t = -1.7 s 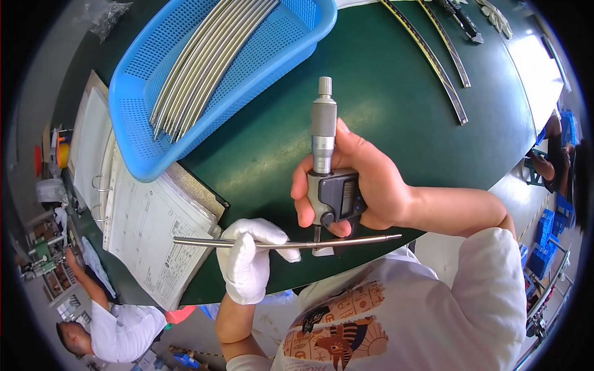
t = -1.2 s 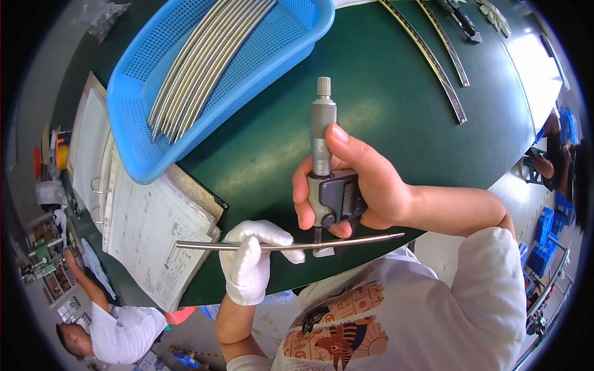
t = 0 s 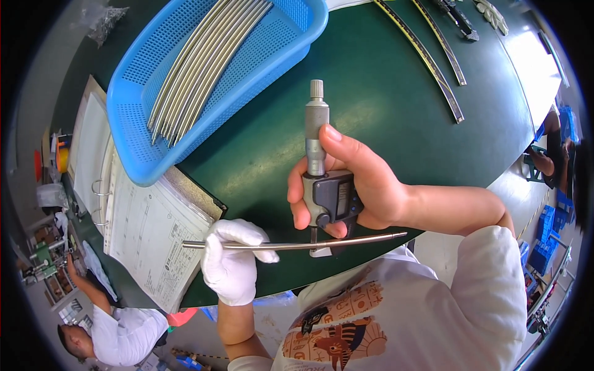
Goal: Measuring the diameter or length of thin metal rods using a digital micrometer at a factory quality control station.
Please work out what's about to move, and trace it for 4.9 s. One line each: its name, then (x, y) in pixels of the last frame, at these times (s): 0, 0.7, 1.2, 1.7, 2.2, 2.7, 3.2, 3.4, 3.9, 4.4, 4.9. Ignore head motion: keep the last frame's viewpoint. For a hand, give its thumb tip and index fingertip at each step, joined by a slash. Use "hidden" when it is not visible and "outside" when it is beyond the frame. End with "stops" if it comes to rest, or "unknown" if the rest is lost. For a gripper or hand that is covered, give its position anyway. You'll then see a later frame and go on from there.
digital micrometer: (324, 183) (326, 182) (324, 184) (324, 183) (323, 181) (323, 182) (323, 184) (324, 183) (323, 183) (322, 187) (332, 167)
thin metal rod: (295, 246) (307, 245) (314, 246) (321, 246) (323, 243) (323, 243) (334, 245) (334, 244) (336, 245) (338, 248) (343, 227)
left hand: (203, 237)/(255, 242) (221, 235)/(270, 241) (214, 237)/(271, 242) (226, 234)/(278, 240) (223, 229)/(276, 238) (217, 230)/(275, 237) (233, 231)/(286, 238) (236, 231)/(287, 238) (226, 229)/(279, 236) (241, 232)/(290, 239) (275, 229)/(261, 220)
right hand: (325, 122)/(298, 202) (327, 120)/(301, 199) (331, 123)/(294, 195) (331, 122)/(293, 199) (330, 122)/(293, 190) (332, 119)/(292, 194) (334, 121)/(292, 193) (334, 122)/(292, 194) (333, 120)/(289, 191) (333, 122)/(289, 197) (339, 113)/(299, 177)

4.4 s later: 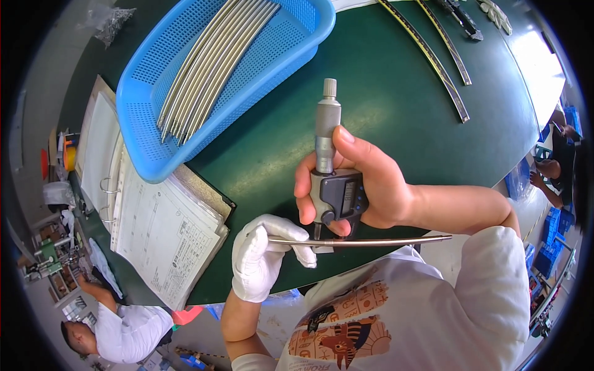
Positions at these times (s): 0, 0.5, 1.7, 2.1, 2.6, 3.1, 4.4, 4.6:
digital micrometer: (331, 181) (341, 161) (329, 141) (313, 160) (307, 166) (314, 163) (325, 179) (327, 179)
thin metal rod: (347, 243) (352, 223) (344, 229) (143, 247) (202, 213) (224, 222) (250, 231) (251, 231)
left hand: (250, 227)/(299, 235) (284, 225)/(271, 215) (312, 230)/(297, 232) (168, 229)/(178, 222) (206, 211)/(225, 202) (240, 220)/(255, 213) (284, 238)/(293, 231) (284, 239)/(294, 232)
right hand: (342, 117)/(299, 192) (348, 109)/(309, 172) (329, 88)/(301, 138) (316, 110)/(281, 167) (314, 158)/(278, 168) (318, 146)/(286, 167) (344, 112)/(293, 185) (348, 112)/(293, 189)

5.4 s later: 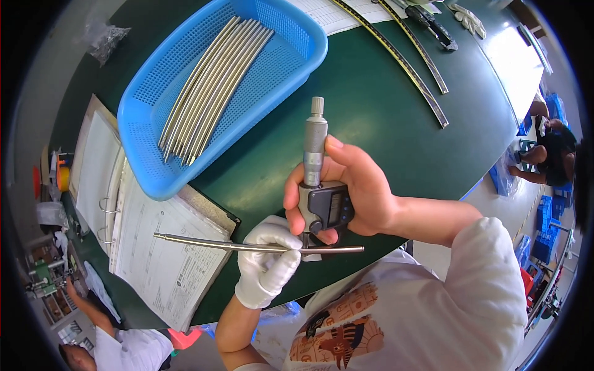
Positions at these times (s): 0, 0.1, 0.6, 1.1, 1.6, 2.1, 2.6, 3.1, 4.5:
thin metal rod: (257, 248) (257, 246) (251, 246) (251, 246) (243, 249) (241, 248) (235, 246) (235, 247) (228, 248)
left hand: (298, 252)/(295, 244) (300, 250)/(293, 242) (297, 251)/(288, 243) (271, 243)/(285, 243) (254, 243)/(275, 248) (253, 241)/(272, 246) (242, 240)/(261, 245) (241, 242)/(261, 247) (225, 240)/(245, 246)

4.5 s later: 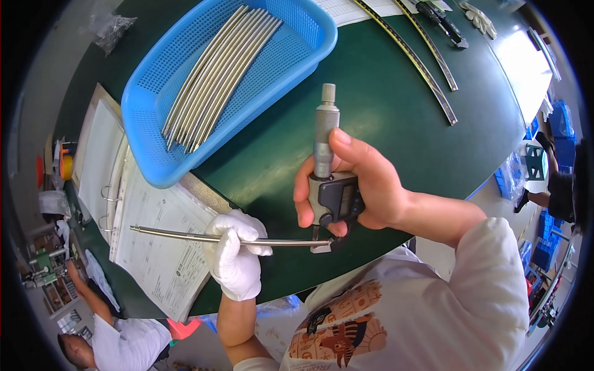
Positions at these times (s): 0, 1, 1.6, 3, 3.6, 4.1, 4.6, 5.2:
digital micrometer: (329, 183) (327, 184) (332, 181) (306, 208) (308, 204) (311, 203) (312, 203) (327, 167)
thin metal rod: (228, 239) (228, 242) (225, 241) (197, 31) (241, 62) (234, 75) stops
thin metal rod: hidden hidden hidden hidden hidden (202, 67) (163, 61) (200, 230)
left hand: (226, 231)/(246, 238) (223, 233)/(243, 238) (222, 232)/(242, 238) (205, 58)/(190, 84) (235, 81)/(221, 102) (194, 84)/(189, 87) (163, 74)/(157, 82) (196, 231)/(209, 223)
right hand: (336, 124)/(296, 199) (337, 124)/(297, 200) (336, 123)/(308, 199) (299, 164)/(287, 224) (298, 164)/(287, 221) (303, 161)/(287, 218) (307, 157)/(288, 215) (334, 113)/(300, 173)

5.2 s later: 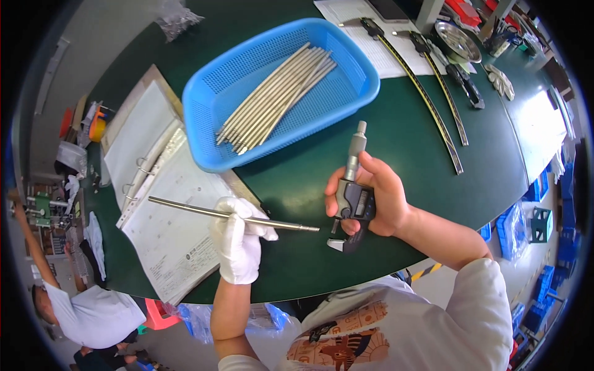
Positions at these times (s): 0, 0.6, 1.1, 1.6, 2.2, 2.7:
thin metal rod: (234, 217) (250, 232) (254, 232) (255, 234) stops
left hand: (232, 216)/(242, 214) (258, 231)/(263, 232) (261, 233)/(266, 234) stops

